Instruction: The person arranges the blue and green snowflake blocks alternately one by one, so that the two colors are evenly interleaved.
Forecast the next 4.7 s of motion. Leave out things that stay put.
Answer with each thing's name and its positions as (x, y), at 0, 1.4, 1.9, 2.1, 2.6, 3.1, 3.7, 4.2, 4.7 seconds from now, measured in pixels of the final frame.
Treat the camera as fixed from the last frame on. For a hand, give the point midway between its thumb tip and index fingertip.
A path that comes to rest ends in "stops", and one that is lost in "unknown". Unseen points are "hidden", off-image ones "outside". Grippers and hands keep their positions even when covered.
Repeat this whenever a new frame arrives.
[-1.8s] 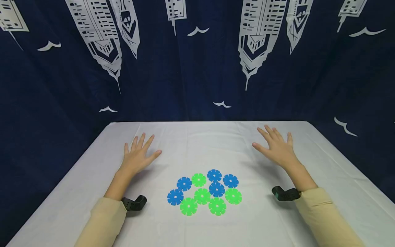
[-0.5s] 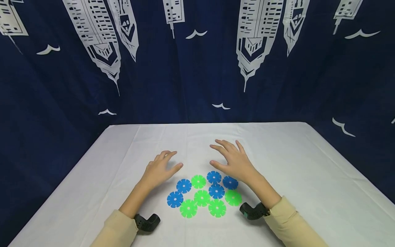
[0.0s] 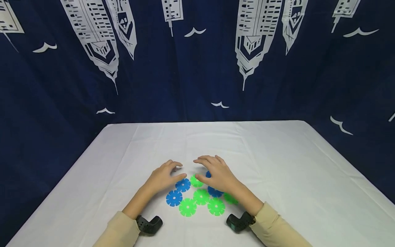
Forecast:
blue snowflake block: (183, 185) (182, 184) (181, 180) (181, 178) (177, 173) (163, 165) (155, 161) stops
left hand: (188, 170) (190, 183) (189, 180) (189, 178) (184, 170) (169, 162) (159, 159) (158, 160) (159, 163)
right hand: (199, 168) (200, 180) stops

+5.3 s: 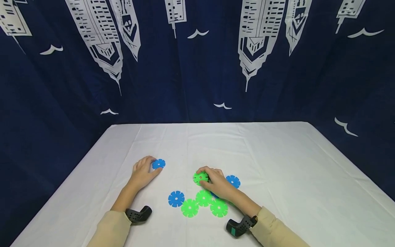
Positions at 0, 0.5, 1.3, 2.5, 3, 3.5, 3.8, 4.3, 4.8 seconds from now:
green snowflake block: (201, 178) (202, 175) (193, 168) (175, 164) stops
right hand: (202, 177) (203, 174) (194, 167) (179, 164) stops

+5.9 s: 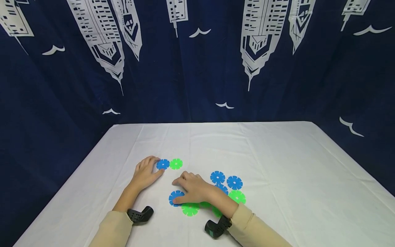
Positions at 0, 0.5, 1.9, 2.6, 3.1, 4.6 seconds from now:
blue snowflake block: (177, 198) (177, 198) (176, 194) (175, 193) (177, 185) (196, 165)
right hand: (177, 193) (181, 199) (176, 193) (177, 194) (180, 185) (198, 168)

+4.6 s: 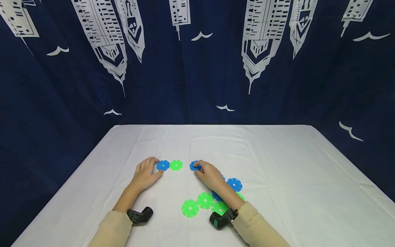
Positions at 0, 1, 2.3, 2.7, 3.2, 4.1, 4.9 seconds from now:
right hand: (198, 169) (194, 166) (194, 166) (194, 167) (193, 167) (190, 189) (193, 211)

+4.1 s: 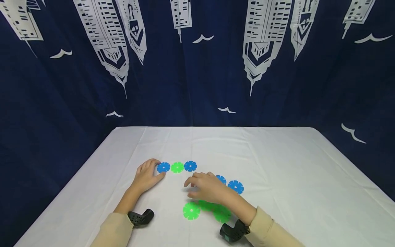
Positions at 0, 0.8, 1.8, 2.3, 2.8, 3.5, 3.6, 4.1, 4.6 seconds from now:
green snowflake block: (191, 211) (192, 212) (187, 211) (187, 208) (192, 195) (205, 165) stops
right hand: (191, 191) (194, 213) (189, 210) (189, 205) (194, 191) (209, 161) (212, 162) (215, 163) (213, 166)

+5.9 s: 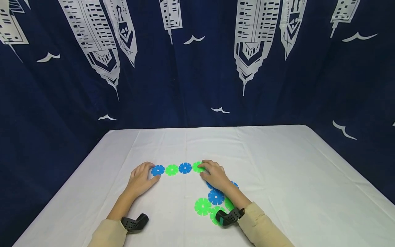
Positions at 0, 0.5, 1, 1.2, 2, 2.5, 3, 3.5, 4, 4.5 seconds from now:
blue snowflake block: (211, 185) (211, 185) (211, 185) (211, 185) (213, 183) (211, 180) (211, 174) (215, 164) stops
right hand: (203, 169) (203, 168) (212, 172) (215, 178) (219, 185) (215, 181) (214, 170) (219, 163) (219, 165) (216, 168)

